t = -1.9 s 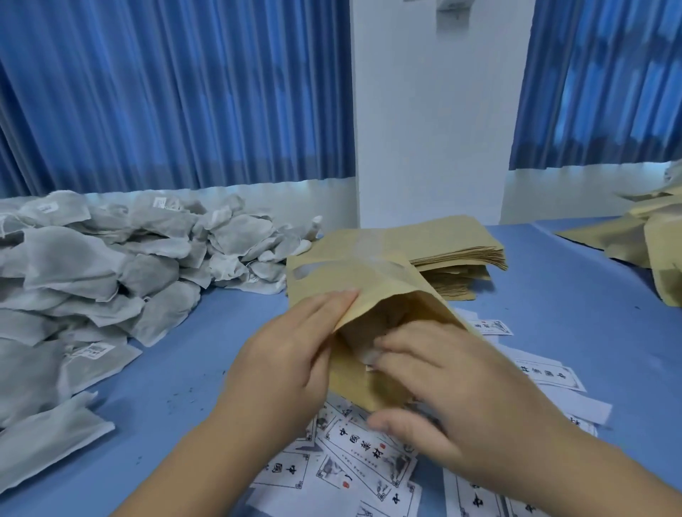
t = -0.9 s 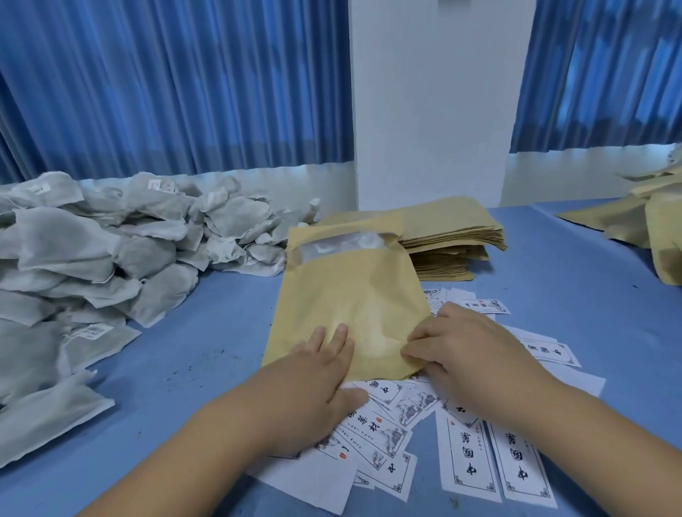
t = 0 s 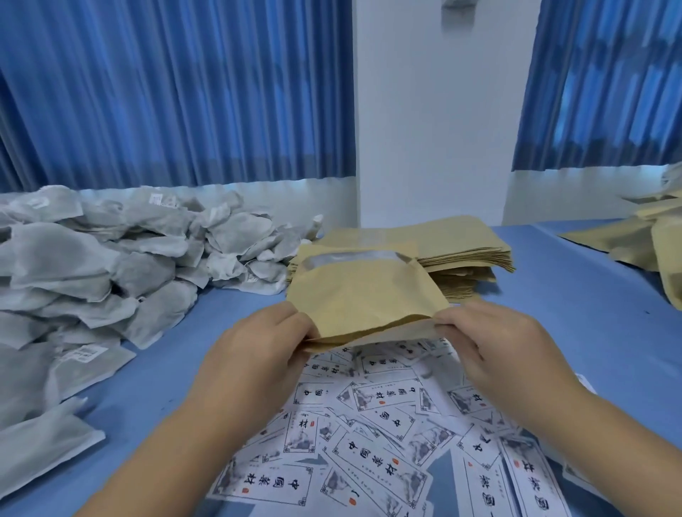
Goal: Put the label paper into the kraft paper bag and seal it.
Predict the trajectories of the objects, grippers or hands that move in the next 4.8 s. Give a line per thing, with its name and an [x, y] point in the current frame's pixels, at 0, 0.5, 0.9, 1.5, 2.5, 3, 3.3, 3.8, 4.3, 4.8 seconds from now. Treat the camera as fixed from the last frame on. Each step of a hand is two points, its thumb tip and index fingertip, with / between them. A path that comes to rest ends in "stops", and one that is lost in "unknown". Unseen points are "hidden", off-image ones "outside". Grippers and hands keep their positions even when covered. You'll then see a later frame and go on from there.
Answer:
kraft paper bag with window: [362, 293] [369, 293] [370, 300] [378, 308] [376, 308] [369, 311] [368, 310] [396, 308] [462, 272] outside
left hand: [303, 356]/[309, 348] [300, 329]/[291, 336] [285, 351]/[299, 338] [312, 386]/[321, 372] [348, 380]/[345, 375] [356, 358]/[351, 366] [359, 359]/[358, 368] [386, 358]/[393, 345] [344, 294]/[355, 299] outside
right hand: [448, 339]/[438, 333] [461, 332]/[455, 320] [464, 340]/[457, 331] [458, 350]/[450, 346] [434, 365]/[423, 367] [405, 365]/[398, 364] [392, 369]/[385, 363] [418, 364]/[389, 339] [475, 341]/[459, 299] outside

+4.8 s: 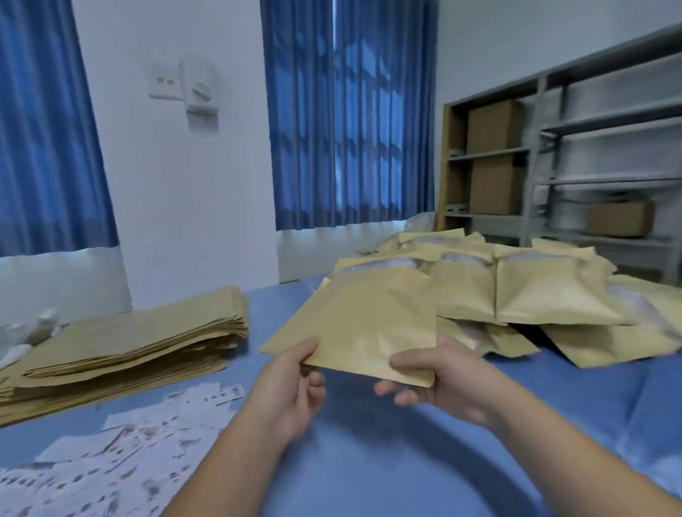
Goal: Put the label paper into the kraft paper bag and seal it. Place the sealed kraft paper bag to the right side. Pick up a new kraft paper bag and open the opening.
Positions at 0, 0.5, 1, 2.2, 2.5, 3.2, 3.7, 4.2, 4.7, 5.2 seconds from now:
kraft paper bag with window: [364, 318] [500, 246] [501, 235] hidden hidden hidden hidden hidden hidden hidden
kraft paper bag with window: [139, 328] [139, 328] [139, 328] [139, 328] [139, 328] [187, 324] [147, 342] [141, 360] [140, 357] [131, 365]
left hand: [318, 343]/[318, 347] [458, 279]/[462, 281] [439, 309]/[440, 306] outside outside outside [4, 420]/[25, 398] outside outside/[7, 387] outside/[8, 398]
right hand: [387, 363]/[373, 342] [525, 294]/[509, 271] [498, 324]/[498, 324] [117, 388]/[107, 379] [121, 375]/[133, 323] [75, 335]/[78, 338] outside/[1, 359] outside outside outside

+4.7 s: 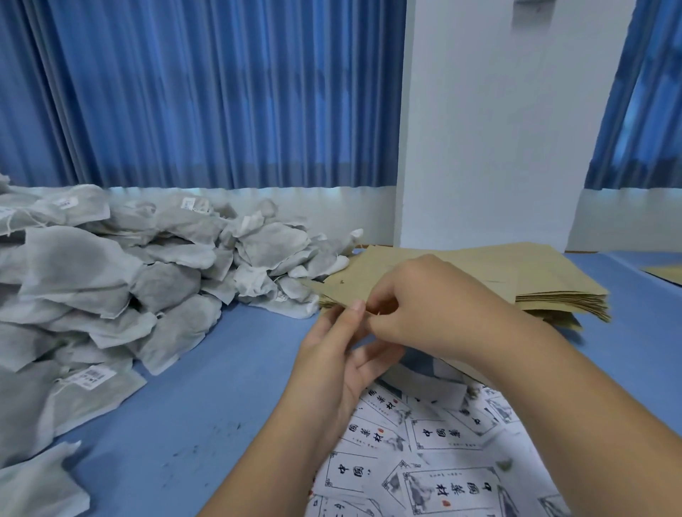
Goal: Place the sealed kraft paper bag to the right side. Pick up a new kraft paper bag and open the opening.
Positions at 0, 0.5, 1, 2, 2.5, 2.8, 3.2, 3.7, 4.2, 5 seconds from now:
kraft paper bag with window: [416, 296] [408, 302] [407, 301] [399, 301] [401, 296] [391, 293] [413, 296] [425, 299] [413, 299] [429, 301]
left hand: [364, 301]/[376, 300] [364, 313]/[380, 313] [370, 315]/[388, 321] [359, 334]/[381, 325] [346, 345]/[358, 324] [337, 331]/[339, 328] [340, 345]/[347, 328] [366, 321]/[358, 319] [344, 321]/[342, 327] [187, 282]/[207, 242]
right hand: [369, 317]/[388, 331] [366, 330]/[374, 315] [389, 321]/[391, 328] [367, 316]/[374, 320] [356, 339]/[359, 320] [360, 331]/[359, 328] [383, 282]/[380, 279] [397, 275]/[384, 275] [394, 283]/[383, 288] [380, 299]/[374, 304]

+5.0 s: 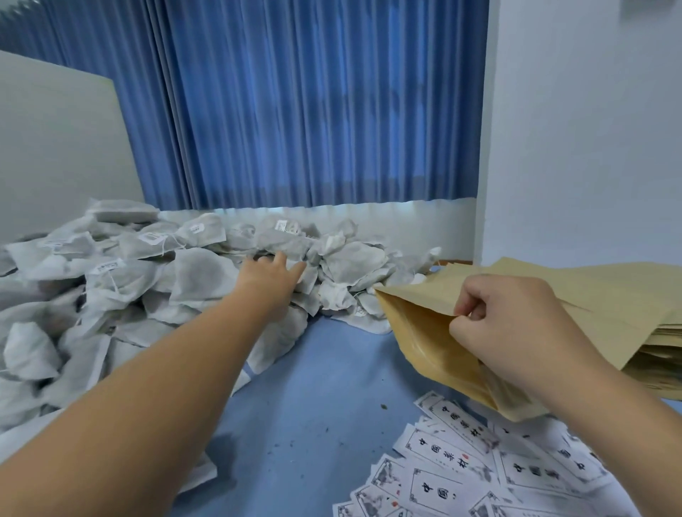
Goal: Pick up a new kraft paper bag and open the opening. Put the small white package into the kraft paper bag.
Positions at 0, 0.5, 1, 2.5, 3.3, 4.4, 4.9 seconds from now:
kraft paper bag with window: [517, 325] [513, 317] [517, 318] [526, 327] [544, 323] [521, 332] [533, 329]
small white packet with dark filling: [274, 290] [277, 284] [321, 289] [486, 345] [480, 357] [459, 355] hidden
small white packet with tag: [202, 275] [202, 275] [202, 275] [202, 275] [202, 275] [378, 316] [473, 358]
left hand: [282, 295]/[298, 261] [285, 302]/[288, 273] [317, 303]/[309, 296] [476, 351]/[469, 336] [454, 347]/[479, 332] [358, 326]/[361, 304] [452, 382]/[452, 358]
right hand: [465, 322]/[459, 328] [468, 319]/[465, 327] [474, 317]/[468, 324] [484, 306]/[484, 309] [469, 309]/[469, 310] [472, 316]/[471, 320] [475, 309]/[475, 312]

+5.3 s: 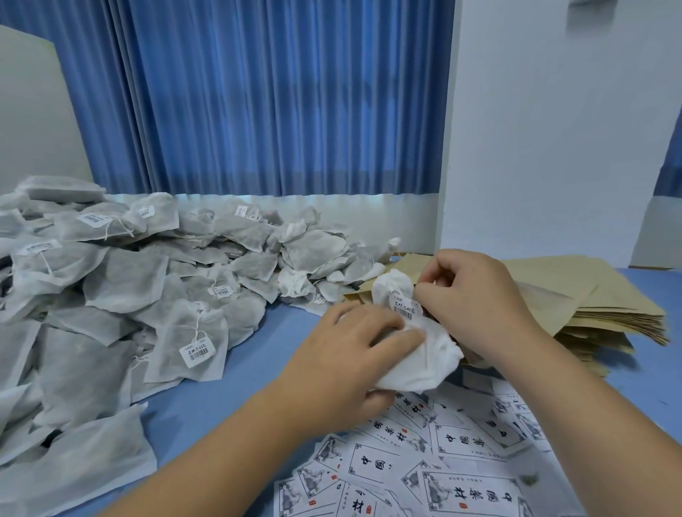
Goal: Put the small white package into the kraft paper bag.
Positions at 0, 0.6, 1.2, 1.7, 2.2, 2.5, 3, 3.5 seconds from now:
kraft paper bag with window: [469, 307] [468, 304] [471, 302] [465, 303] [467, 307] [470, 308] [473, 283] [428, 285]
small white packet with tag: [416, 341] [397, 323] [417, 334] [412, 346] [407, 329] [405, 325] hidden hidden
left hand: [383, 383]/[412, 332] [372, 357]/[392, 326] [402, 353]/[393, 333] [401, 368]/[394, 349] [381, 375]/[370, 352] [401, 341]/[387, 328] [368, 361]/[370, 354] [376, 355]/[381, 335]
right hand: [422, 289]/[422, 295] [425, 284]/[424, 289] [426, 282]/[422, 285] [421, 282]/[400, 288] [414, 283]/[392, 290] [420, 281]/[405, 284] [393, 283]/[391, 299] [389, 270]/[381, 273]

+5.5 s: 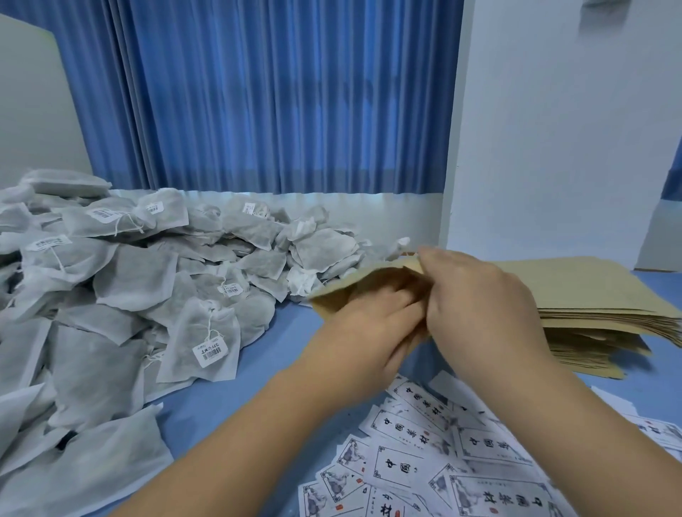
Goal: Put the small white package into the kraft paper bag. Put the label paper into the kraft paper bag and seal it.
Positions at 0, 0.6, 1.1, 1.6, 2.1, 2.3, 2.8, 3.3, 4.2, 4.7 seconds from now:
kraft paper bag with window: [421, 293] [436, 296] [435, 294] [433, 293] [421, 290] [407, 289] [383, 300] [414, 293] [417, 292] [425, 290]
small white packet with tag: [201, 343] [196, 349] [291, 291] [411, 305] [375, 304] [387, 297] [398, 294] [410, 291] [413, 288] [416, 288]
printed label paper: [403, 435] [403, 435] [403, 435] [403, 435] [403, 435] [403, 435] [403, 435] [423, 438] [393, 425] [381, 345]
left hand: [410, 324]/[422, 308] [248, 346]/[236, 318] [292, 309]/[288, 291] [393, 321]/[403, 311] [382, 293]/[370, 307] [393, 303]/[389, 319] [390, 310]/[413, 337] [412, 416]/[407, 421] [401, 401]/[400, 406] [370, 336]/[378, 337]
right hand: [446, 279]/[422, 265] [462, 291]/[452, 295] [450, 284]/[438, 281] [452, 281]/[444, 284] [422, 288]/[418, 293] [417, 286]/[401, 280] [404, 281]/[385, 275] [444, 273]/[430, 264] stops

